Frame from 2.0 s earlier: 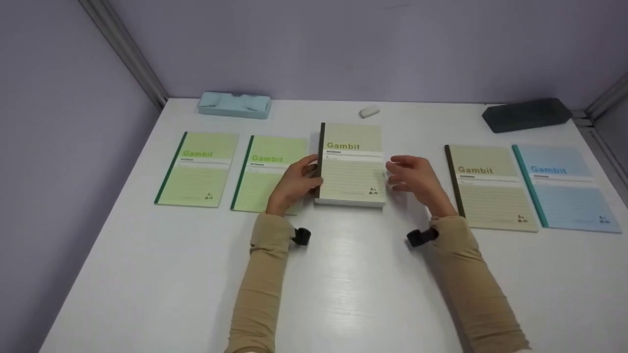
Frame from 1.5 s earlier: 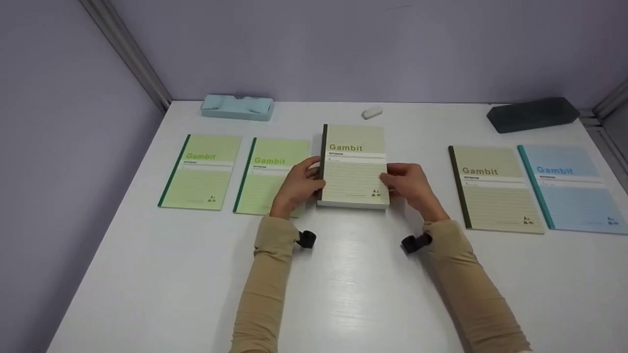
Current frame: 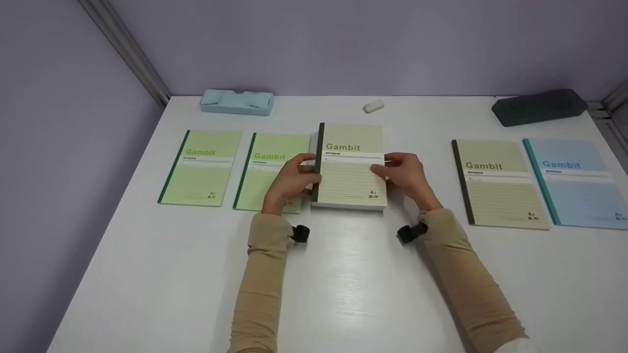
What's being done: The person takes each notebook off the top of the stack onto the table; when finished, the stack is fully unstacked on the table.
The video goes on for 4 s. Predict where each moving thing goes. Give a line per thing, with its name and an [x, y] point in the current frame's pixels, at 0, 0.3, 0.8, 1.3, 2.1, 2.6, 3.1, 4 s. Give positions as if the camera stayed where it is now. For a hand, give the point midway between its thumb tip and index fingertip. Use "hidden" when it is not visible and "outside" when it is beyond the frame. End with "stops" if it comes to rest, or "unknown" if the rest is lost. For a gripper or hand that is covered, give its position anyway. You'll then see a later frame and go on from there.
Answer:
beige Gambit notebook: [352, 164] [358, 165] [362, 166] [371, 163] [420, 153] [433, 168] [423, 175] [421, 178]
right hand: [376, 162] [382, 162] [389, 158] [401, 147] [454, 140] [464, 152] [451, 162] [454, 167]

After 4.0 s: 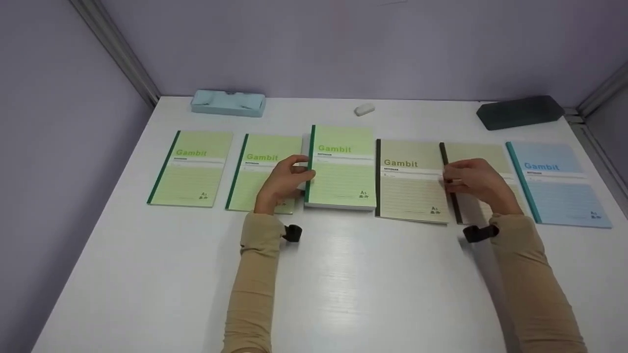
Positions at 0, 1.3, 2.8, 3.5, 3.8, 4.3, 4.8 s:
green Gambit notebook: [341, 165] [341, 165] [342, 165] [340, 166] [340, 166] [320, 176] [295, 176]
left hand: [314, 164] [313, 165] [314, 156] [316, 149] [312, 150] [296, 154] [272, 149]
right hand: [442, 168] [373, 161] stops

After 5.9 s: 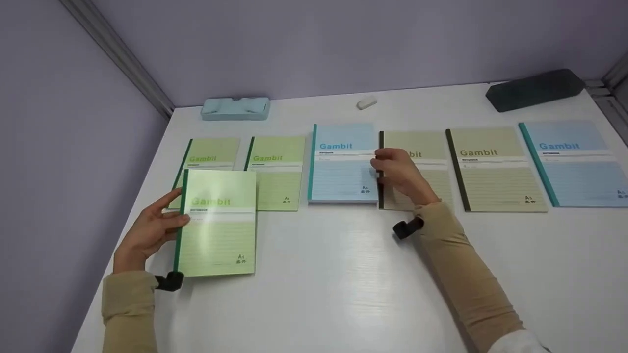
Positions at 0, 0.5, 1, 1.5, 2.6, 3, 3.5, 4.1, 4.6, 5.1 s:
green Gambit notebook: [217, 220] [198, 247] [190, 263] [182, 269] stops
left hand: [191, 201] [170, 230] [163, 246] [159, 251] [205, 190] [281, 160] [311, 155] [315, 155] [323, 159] [322, 157]

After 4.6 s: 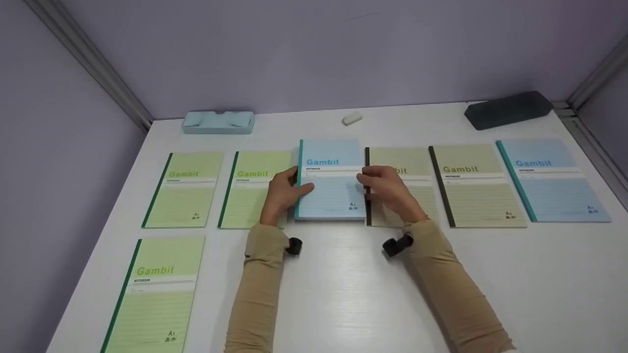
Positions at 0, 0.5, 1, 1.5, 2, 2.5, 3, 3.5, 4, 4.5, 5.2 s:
blue Gambit notebook: [330, 177] [330, 177] [329, 178] [329, 179] [327, 179] [321, 182] [314, 176] [293, 180] [272, 219] [252, 276] [242, 292]
left hand: [309, 175] [309, 173] [310, 165] [305, 165] [300, 170] [294, 165] [289, 154] [268, 156] [243, 197] [222, 250] [216, 268]

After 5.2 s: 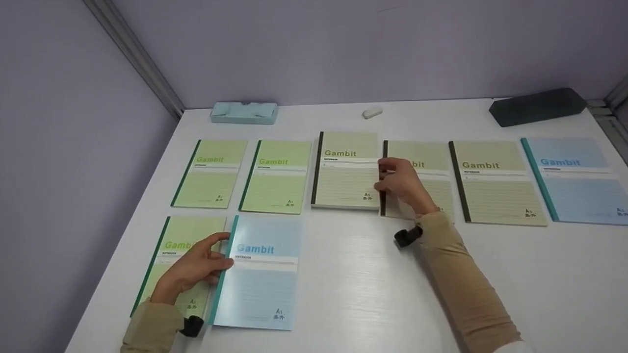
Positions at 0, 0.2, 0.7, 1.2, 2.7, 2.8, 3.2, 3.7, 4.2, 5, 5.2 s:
beige Gambit notebook: [346, 168] [346, 168] [346, 168] [346, 168] [346, 168] [346, 168] [347, 171] [348, 168] [348, 167] [356, 198] [354, 219]
left hand: [235, 246] [234, 247] [228, 243] [283, 186] [323, 168] [322, 170] [321, 173] [323, 167] [324, 163] [325, 192] [323, 214]
right hand: [378, 173] [377, 172] [377, 173] [378, 172] [376, 169] [376, 169] [375, 171] [376, 169] [378, 167] [387, 188] [384, 207]

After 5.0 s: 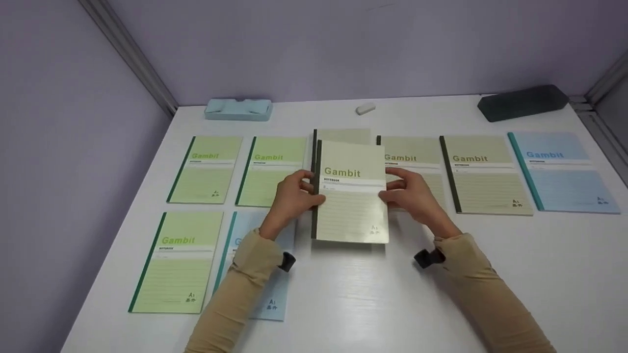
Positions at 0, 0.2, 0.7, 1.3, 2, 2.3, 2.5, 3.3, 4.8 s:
beige Gambit notebook: [351, 191] [350, 211] [341, 255] [336, 268] stops
beige Gambit notebook: [342, 138] [342, 138] [342, 138] [342, 138] [342, 138] [342, 138] [342, 138] [332, 150] [339, 150]
left hand: [321, 185] [319, 207] [310, 251] [306, 262] [313, 216] [316, 174] [312, 171] [318, 174] [320, 170]
right hand: [381, 181] [378, 199] [373, 240] [372, 253] [375, 215] [371, 176] [371, 175] [369, 174] [372, 161]

